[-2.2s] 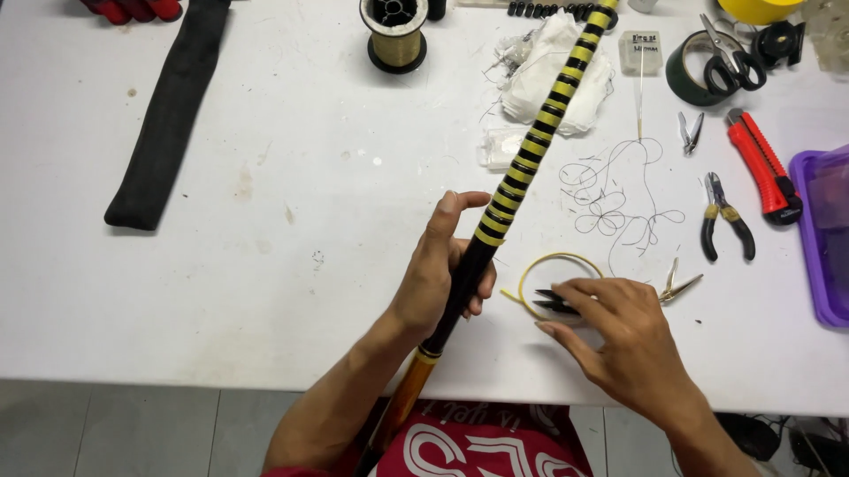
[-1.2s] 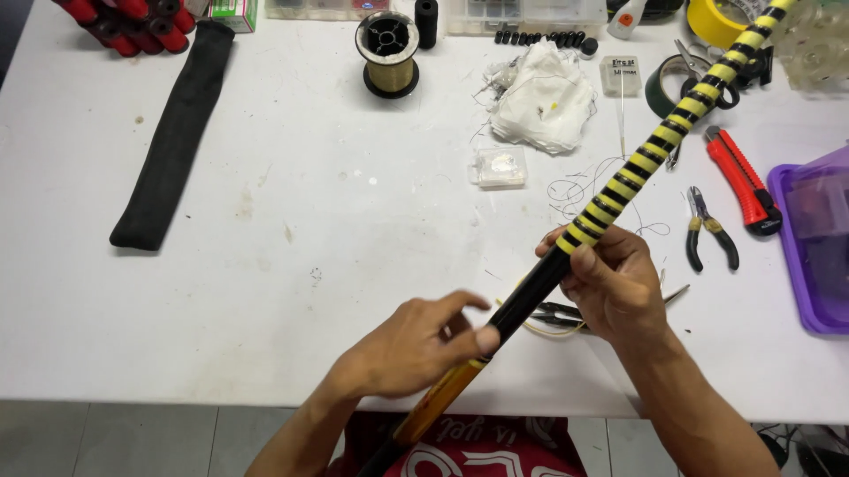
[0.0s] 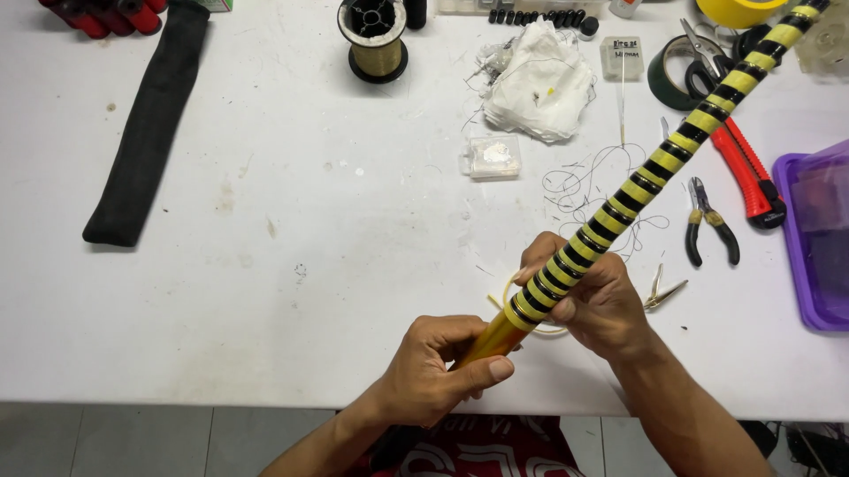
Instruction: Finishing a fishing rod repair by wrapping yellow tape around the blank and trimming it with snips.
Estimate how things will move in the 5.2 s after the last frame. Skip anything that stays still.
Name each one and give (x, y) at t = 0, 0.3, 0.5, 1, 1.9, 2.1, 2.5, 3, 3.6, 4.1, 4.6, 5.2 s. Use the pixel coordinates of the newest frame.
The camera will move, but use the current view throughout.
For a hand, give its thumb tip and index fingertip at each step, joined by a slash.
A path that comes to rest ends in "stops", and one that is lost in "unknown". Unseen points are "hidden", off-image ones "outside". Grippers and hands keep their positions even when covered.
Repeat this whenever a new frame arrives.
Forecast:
yellow and black striped fishing rod: (557, 278) (558, 282) (564, 283) (570, 280) (570, 272) (573, 262) (512, 225) (483, 229) (489, 230) (494, 230) stops
curled strip of yellow tape: (524, 302) (524, 302) (524, 302) (524, 302) (524, 302) (524, 302) (524, 302) (542, 272) (536, 261) (511, 256) stops
left hand: (511, 365)/(507, 359) (513, 370)/(519, 361) (525, 371)/(522, 363) (513, 339)/(536, 357) (523, 345)/(486, 338) (529, 366)/(475, 346) (520, 251)/(510, 236) (477, 247)/(491, 247) (468, 234)/(491, 256) (472, 238)/(492, 262) (478, 242)/(496, 259) (496, 249)/(504, 259)
right hand: (552, 304)/(520, 276) (552, 308)/(525, 280) (558, 312)/(538, 285) (574, 306)/(550, 279) (584, 281)/(573, 256) (589, 268)/(576, 241) (569, 254)/(553, 193) (553, 308)/(549, 298) (562, 274)/(563, 270) (547, 269)/(547, 270) stops

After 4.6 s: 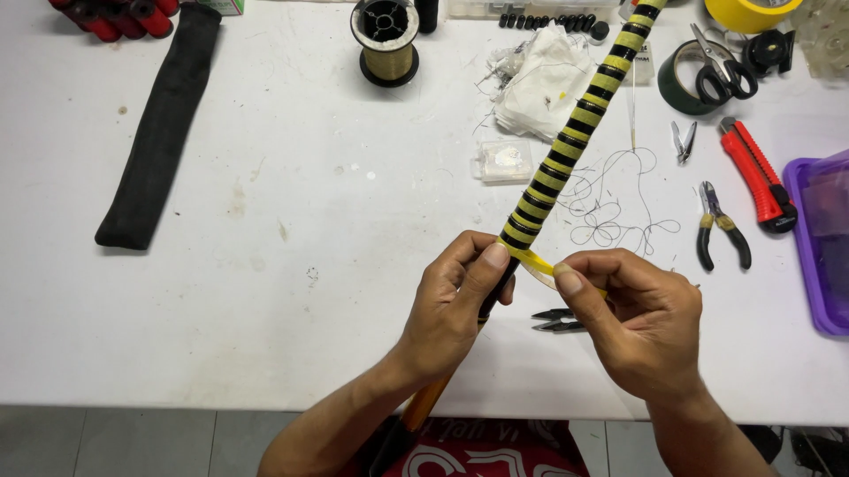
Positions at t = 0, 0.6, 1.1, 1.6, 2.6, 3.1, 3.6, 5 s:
yellow and black striped fishing rod: (516, 238) (518, 243) (532, 253) (526, 251) (510, 259) (510, 257) (510, 256) (484, 237)
curled strip of yellow tape: (547, 269) (546, 269) (551, 273) (567, 286) (557, 311) (556, 298) (559, 309) (570, 304)
black thread snips: (566, 321) (566, 321) (566, 321) (566, 321) (566, 321) (631, 279) (556, 284) (567, 330)
left hand: (499, 250)/(516, 266) (517, 257)/(523, 267) (512, 264)/(530, 298) (525, 270)/(522, 301) (533, 284)/(520, 290) (533, 285)/(523, 289) (535, 286)/(529, 285) (475, 247)/(486, 245)
right hand: (564, 275)/(563, 281) (563, 275)/(561, 276) (558, 277)/(566, 280) (560, 310)/(561, 292) (582, 318)/(581, 290) (633, 296)/(625, 267) (542, 282)/(592, 248) (563, 349)/(554, 333)

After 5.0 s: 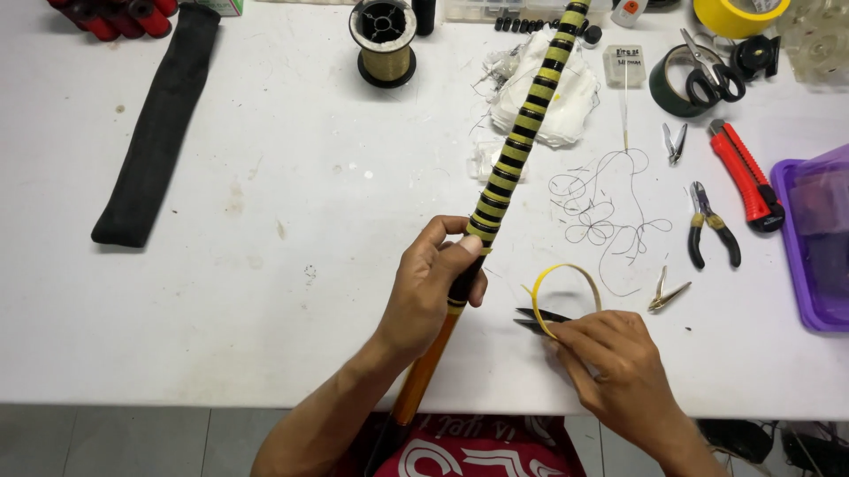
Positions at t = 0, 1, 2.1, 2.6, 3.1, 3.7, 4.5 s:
yellow and black striped fishing rod: (480, 232) (533, 271) (595, 207) (570, 221) (556, 238) (564, 244) (569, 256)
curled strip of yellow tape: (565, 298) (566, 315) stops
left hand: (472, 241)/(482, 240) (485, 243)/(522, 227) (525, 325)/(497, 317) (537, 307)/(521, 299) (525, 315)/(521, 295) (510, 300)/(544, 317) (514, 310)/(543, 325)
right hand: (558, 344)/(549, 328) (520, 297)/(500, 271) (624, 197)/(582, 173) (586, 230)/(556, 211) (570, 249)/(534, 235) (580, 248)/(541, 238) (580, 267)/(548, 248)

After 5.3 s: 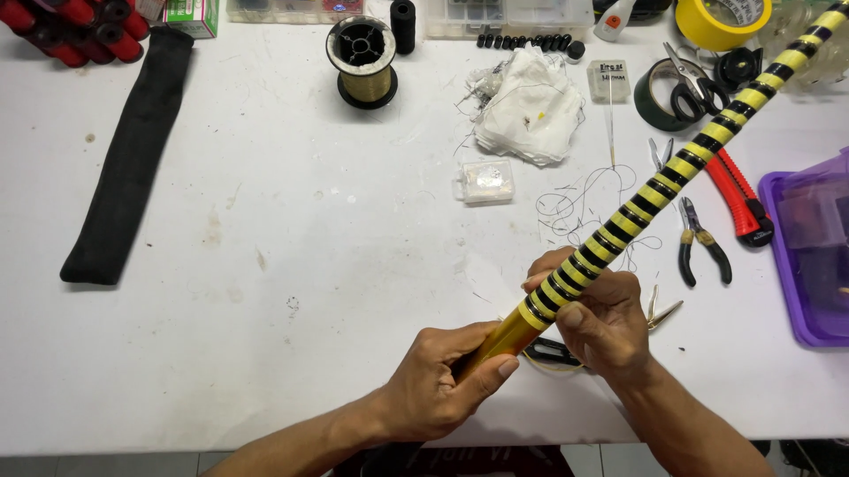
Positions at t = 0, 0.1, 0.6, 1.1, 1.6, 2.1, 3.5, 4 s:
yellow and black striped fishing rod: (554, 291) (556, 291) (554, 294) (537, 280) (527, 276) (477, 228) (787, 89) outside
left hand: (513, 360)/(503, 374) (513, 360)/(513, 364) (515, 364)/(517, 350) (494, 336)/(509, 337) (471, 304)/(519, 351) (449, 278)/(487, 282) (440, 260)/(432, 231) (454, 274)/(442, 241)
right hand: (565, 309)/(532, 285) (562, 308)/(534, 283) (561, 310)/(531, 285) (610, 280)/(535, 267) (604, 280)/(538, 284) (530, 282)/(514, 309) (747, 181)/(675, 212) outside

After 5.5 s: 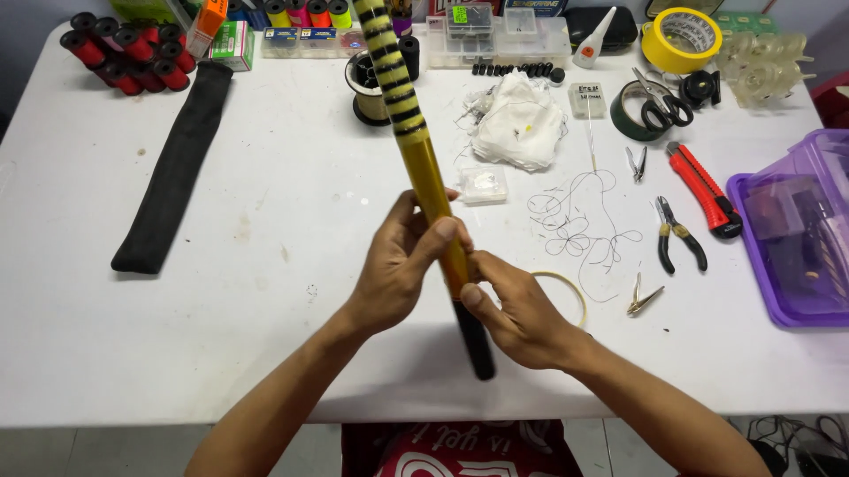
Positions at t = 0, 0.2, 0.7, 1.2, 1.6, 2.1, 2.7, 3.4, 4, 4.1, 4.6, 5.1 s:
yellow and black striped fishing rod: (417, 152) (345, 126) (267, 206) (232, 249) (248, 253) (187, 267) (230, 235) stops
left hand: (450, 222)/(457, 193) (357, 205)/(358, 178) (250, 279)/(237, 252) (198, 311)/(185, 285) (207, 314)/(200, 280) (171, 338)/(150, 312) (228, 292)/(217, 290) (228, 292)/(215, 281) (229, 292)/(220, 282) (229, 292)/(221, 286) (234, 296)/(194, 277) (240, 299)/(190, 273)
right hand: (470, 283)/(448, 278) (514, 281)/(482, 265) (614, 287)/(583, 270) (608, 293)/(581, 275) (602, 292)/(577, 277) (604, 296)/(578, 281) (608, 301)/(579, 289) (604, 301)/(575, 292) (602, 302)/(574, 294) (603, 302)/(573, 295) (599, 301)/(571, 296) (608, 302)/(580, 294)

